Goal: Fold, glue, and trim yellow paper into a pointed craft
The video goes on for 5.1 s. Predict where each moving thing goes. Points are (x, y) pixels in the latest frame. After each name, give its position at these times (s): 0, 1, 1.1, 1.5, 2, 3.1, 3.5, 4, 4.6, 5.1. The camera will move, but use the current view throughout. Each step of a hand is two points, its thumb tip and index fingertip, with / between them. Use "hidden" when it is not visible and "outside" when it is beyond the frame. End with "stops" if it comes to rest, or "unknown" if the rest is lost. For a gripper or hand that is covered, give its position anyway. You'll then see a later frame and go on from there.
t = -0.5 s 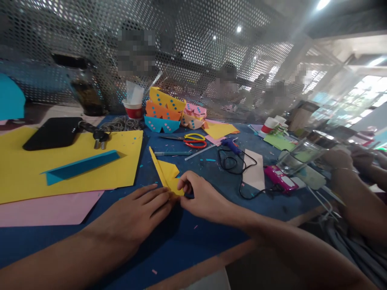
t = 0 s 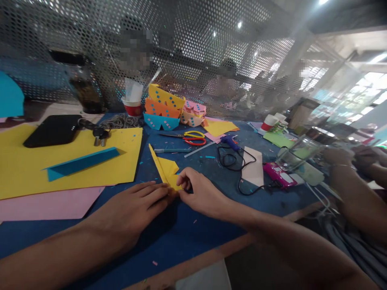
folded pointed yellow paper: (167, 171) (166, 171) (166, 172) (167, 173) (167, 180) (163, 174) stops
red and yellow handled scissors: (184, 137) (184, 137) (184, 137) (184, 137) (184, 138) (173, 175) (175, 177) (178, 180) (178, 178) (179, 181)
left hand: (146, 213)/(174, 198) (143, 209)/(175, 199) (145, 206)/(175, 199) (156, 199)/(175, 198) (161, 206)/(169, 212) (160, 192)/(159, 199) (152, 190)/(159, 183) (149, 191)/(161, 182) (150, 189)/(162, 183) (147, 193)/(162, 186)
right hand: (181, 194)/(179, 186) (178, 195)/(178, 188) (177, 190)/(180, 185) (178, 177)/(180, 179) (189, 139)/(190, 134) (150, 187)/(167, 205) (150, 195)/(170, 211) (158, 193)/(170, 209) (154, 190)/(168, 209) (154, 198)/(167, 212)

